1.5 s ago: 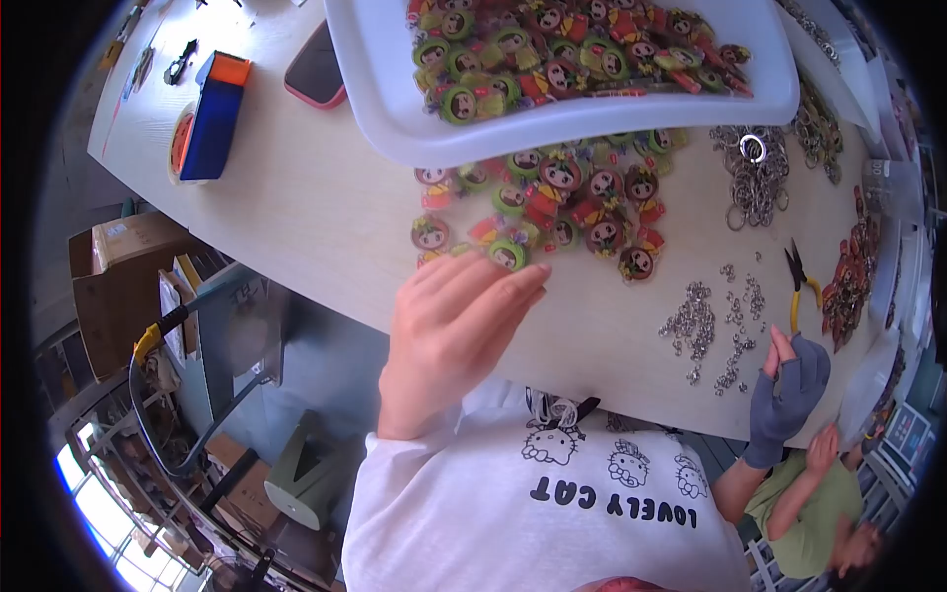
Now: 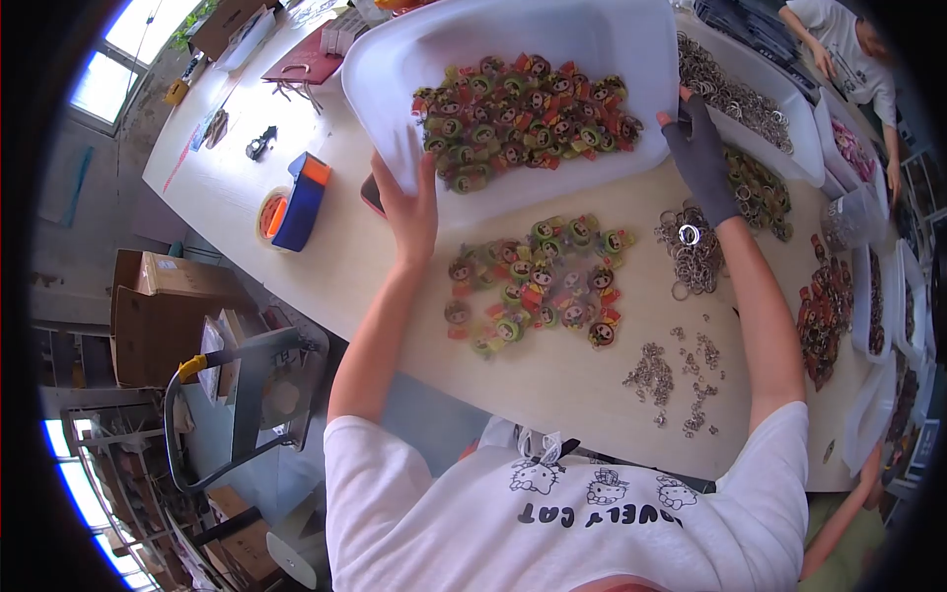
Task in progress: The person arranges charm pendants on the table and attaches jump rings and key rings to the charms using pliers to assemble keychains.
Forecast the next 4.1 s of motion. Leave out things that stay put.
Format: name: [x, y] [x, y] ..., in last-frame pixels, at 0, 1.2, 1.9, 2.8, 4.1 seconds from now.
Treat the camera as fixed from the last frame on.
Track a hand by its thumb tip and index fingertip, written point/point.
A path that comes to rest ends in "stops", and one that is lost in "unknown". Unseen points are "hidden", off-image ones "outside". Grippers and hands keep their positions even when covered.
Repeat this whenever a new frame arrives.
pile of green and red charms: [539, 281] [539, 278] [556, 257] [536, 260] [536, 260]
left hand: [429, 156]/[392, 136] [526, 341]/[487, 257] [554, 332]/[547, 269] [715, 272]/[744, 241] [739, 408]/[751, 392]
right hand: [662, 113]/[673, 91] [597, 288]/[564, 213] [763, 328]/[783, 275] [823, 461]/[835, 454] [804, 403]/[825, 373]

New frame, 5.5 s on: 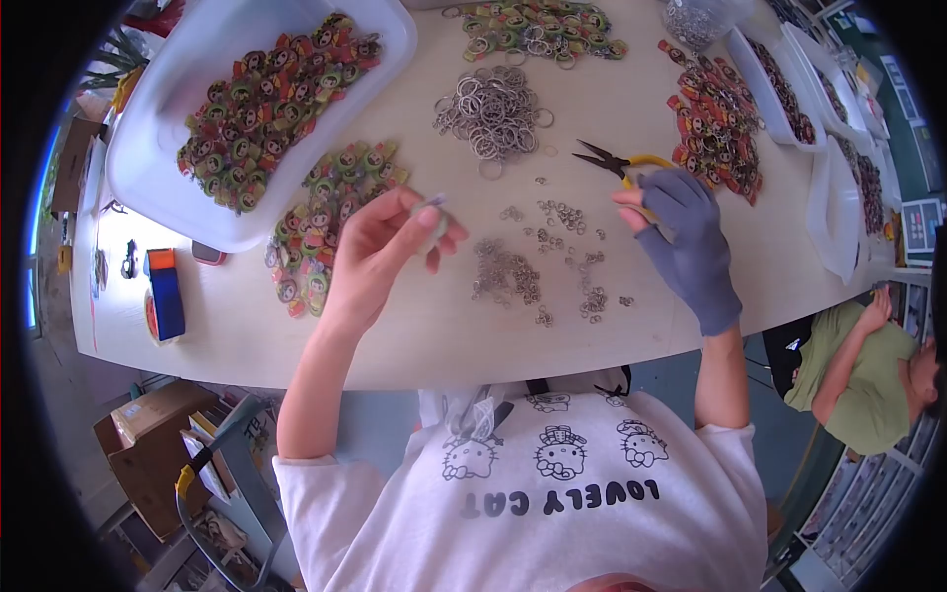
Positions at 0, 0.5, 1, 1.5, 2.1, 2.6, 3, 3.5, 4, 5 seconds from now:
yellow-handled pliers: [621, 167] [621, 167] [621, 167] [621, 167] [621, 167] [621, 167] [621, 167] [624, 170] [626, 172] [521, 242]
green cartoon charm: [434, 218] [468, 174] [471, 181] [493, 204] [487, 227] [460, 191] [450, 186] [446, 187] [425, 184] hidden
silver key ring with chain: hidden hidden hidden hidden hidden [505, 85] [493, 110] [490, 136] [460, 170] hidden
small metal jump ring: hidden hidden hidden [518, 202] [521, 226] [490, 183] [481, 176] [479, 175] [468, 189] [439, 229]
left hand: [431, 213]/[436, 225] [467, 174]/[480, 158] [476, 184]/[488, 171] [501, 213]/[509, 197] [515, 245]/[516, 232] [482, 193]/[482, 180] [471, 186]/[472, 175] [471, 189]/[468, 172] [438, 186]/[436, 171] [433, 234]/[421, 216]
right hand: [629, 215]/[630, 199] [558, 226]/[556, 204] [552, 225]/[558, 214] [526, 204]/[528, 180] [531, 229]/[533, 214] [507, 86]/[512, 75] [506, 98]/[503, 107] [503, 129]/[503, 135] [602, 185]/[610, 159] [506, 273]/[522, 217]

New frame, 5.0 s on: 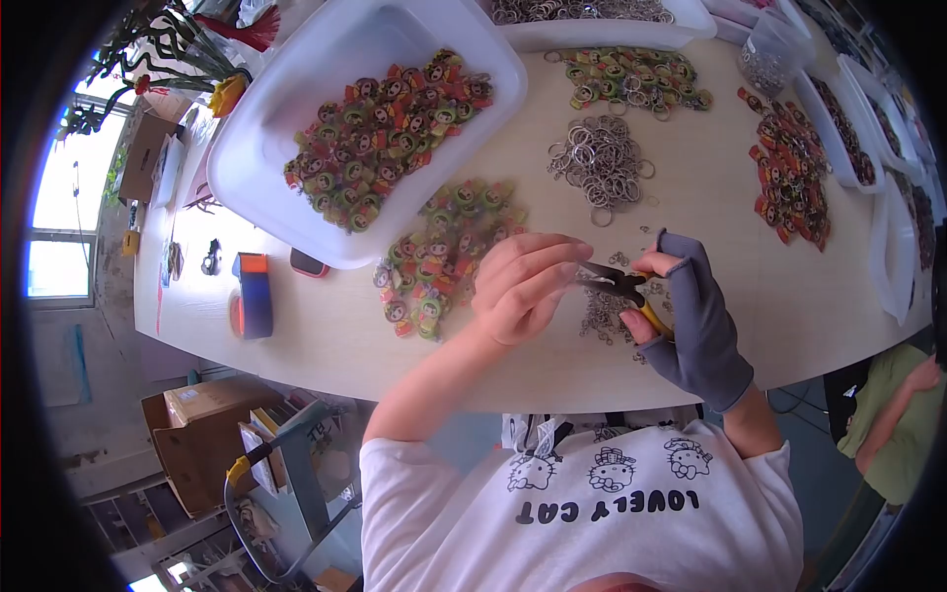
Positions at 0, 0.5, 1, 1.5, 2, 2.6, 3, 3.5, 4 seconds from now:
yellow-handled pliers: [627, 286] [628, 296] [630, 303] [731, 111] [674, 217] [645, 247] [660, 228] [704, 209] [661, 232]
green cartoon charm: hidden hidden hidden hidden [521, 162] [573, 218] [578, 224] [583, 222] [604, 243]
left hand: [571, 278]/[566, 262] [571, 281]/[564, 263] [584, 285]/[579, 264] [487, 200]/[483, 182] [526, 174]/[515, 153] [560, 207]/[563, 194] [576, 224]/[587, 211] [588, 237]/[590, 198] [608, 251]/[605, 234]
right hand: [623, 314]/[642, 267] [622, 320]/[642, 278] [626, 317]/[639, 286] [730, 126]/[739, 109] [670, 233]/[680, 215] [651, 257]/[648, 234] [660, 240]/[667, 219] [697, 218]/[707, 208] [631, 246]/[636, 231]

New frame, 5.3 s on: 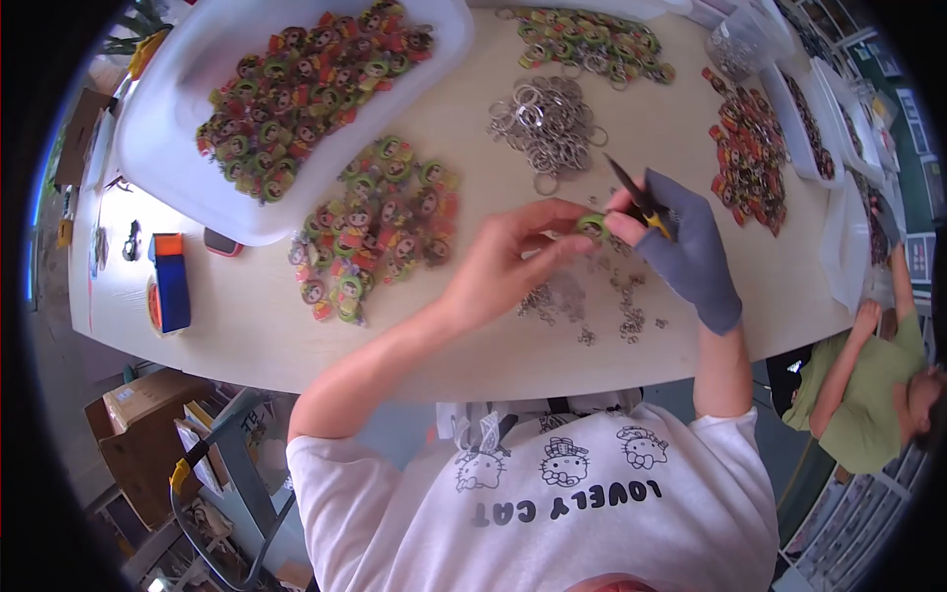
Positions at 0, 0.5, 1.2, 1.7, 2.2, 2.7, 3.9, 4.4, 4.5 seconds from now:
yellow-handled pliers: [645, 203] [658, 201] [672, 187] [655, 198] [664, 198] [623, 211] [640, 136] [629, 171] [626, 171]
green cartoon charm: [590, 225] [553, 204] [559, 203] [553, 206] [550, 209] [561, 220] [536, 230] [537, 222] [535, 222]
silver key ring with chain: hidden hidden hidden hidden hidden hidden [599, 148] [585, 195] [583, 196]
left hand: [578, 233]/[590, 216] [542, 193]/[559, 183] [528, 185]/[567, 169] [538, 190]/[563, 178] [539, 196]/[560, 188] [567, 231]/[573, 218] [551, 233]/[555, 217] [547, 231]/[550, 210] [545, 230]/[549, 209]
right hand: [619, 217]/[621, 207] [650, 212]/[663, 192] [658, 191]/[677, 184] [647, 206]/[660, 188] [653, 208]/[668, 194] [594, 229]/[602, 206] [618, 151]/[615, 148] [607, 193]/[600, 194] [604, 191]/[595, 191]

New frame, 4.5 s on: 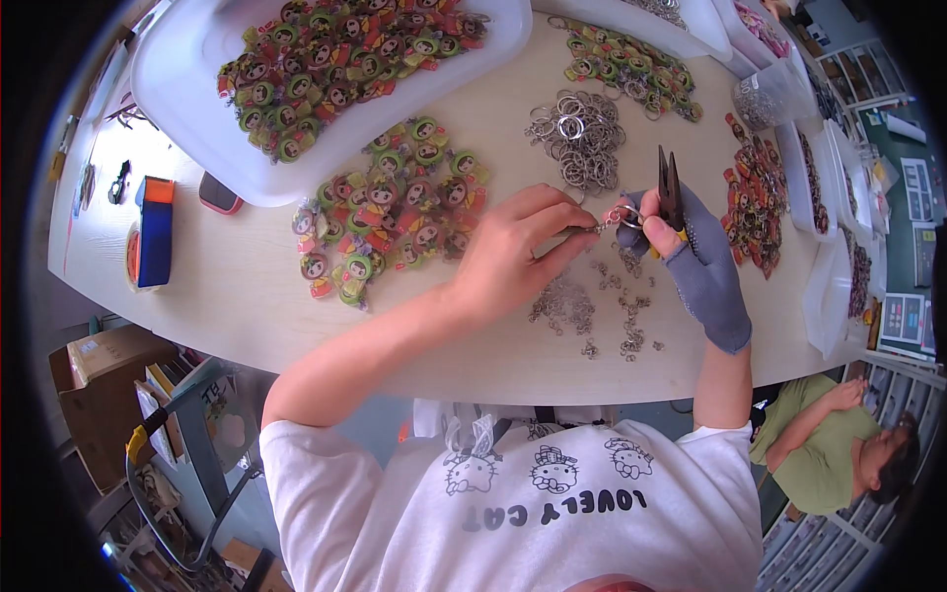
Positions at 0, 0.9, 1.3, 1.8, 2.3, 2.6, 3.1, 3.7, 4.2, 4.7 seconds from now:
yellow-handled pliers: [672, 201] [636, 257] [615, 268] [600, 288] [608, 289] [622, 296] [730, 116] [681, 285] [652, 272] [684, 266]
green cartoon charm: [570, 232] hidden hidden hidden hidden hidden [693, 86] hidden hidden hidden
green cartoon charm: hidden hidden hidden hidden hidden hidden hidden [549, 165] [573, 197] [590, 216]
silver key ring with chain: [627, 216] [586, 237] hidden hidden hidden hidden hidden hidden hidden hidden
small metal jump ring: [599, 229] [590, 227] [570, 231] [562, 261] [570, 269] [585, 277] hidden hidden hidden hidden
left hand: [577, 242]/[586, 222] [577, 235]/[576, 215] [570, 247]/[573, 226] [581, 271]/[566, 253] [584, 274]/[575, 263] [594, 285]/[590, 265] [420, 145]/[467, 121] [531, 154]/[527, 129] [573, 205]/[578, 195] [590, 229]/[602, 187]
right hand: [650, 216]/[637, 213] [621, 270]/[640, 240] [604, 287]/[629, 258] [601, 313]/[626, 291] [614, 309]/[635, 287] [627, 315]/[647, 291] [722, 115]/[735, 109] [667, 296]/[681, 278] [647, 281]/[661, 262] [661, 275]/[665, 270]

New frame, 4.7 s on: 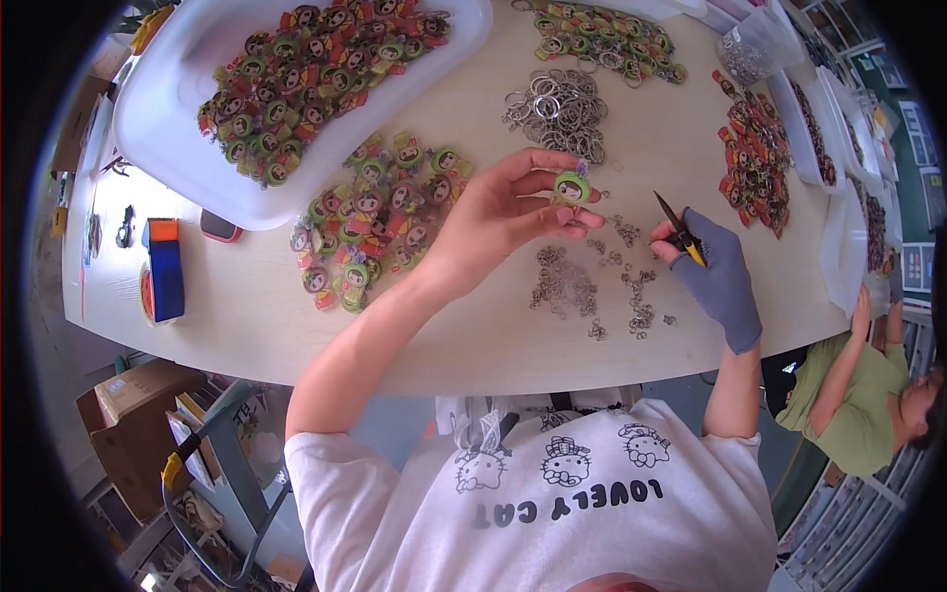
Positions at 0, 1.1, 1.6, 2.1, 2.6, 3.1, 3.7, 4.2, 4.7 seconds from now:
yellow-handled pliers: [684, 234] [773, 322] [811, 366] [828, 353] [824, 313] [843, 333] [825, 339] [826, 347] [800, 294]
green cartoon charm: [570, 194] [782, 211] [837, 276] [843, 272] [834, 274] [827, 275] [828, 281] [824, 279] [814, 232]
left hand: [571, 207]/[580, 163] [788, 209]/[783, 199] [841, 275]/[836, 270] [847, 271]/[842, 268] [841, 270]/[833, 264] [832, 272]/[828, 263] [832, 277]/[829, 274] [828, 276]/[824, 270] [818, 233]/[816, 215]
right hand: [660, 245]/[664, 240] [769, 312]/[773, 292] [811, 337]/[830, 333] [822, 343]/[846, 326] [813, 318]/[847, 289] [846, 340]/[854, 296] [834, 341]/[844, 314] [841, 343]/[848, 337] [780, 296]/[793, 275]

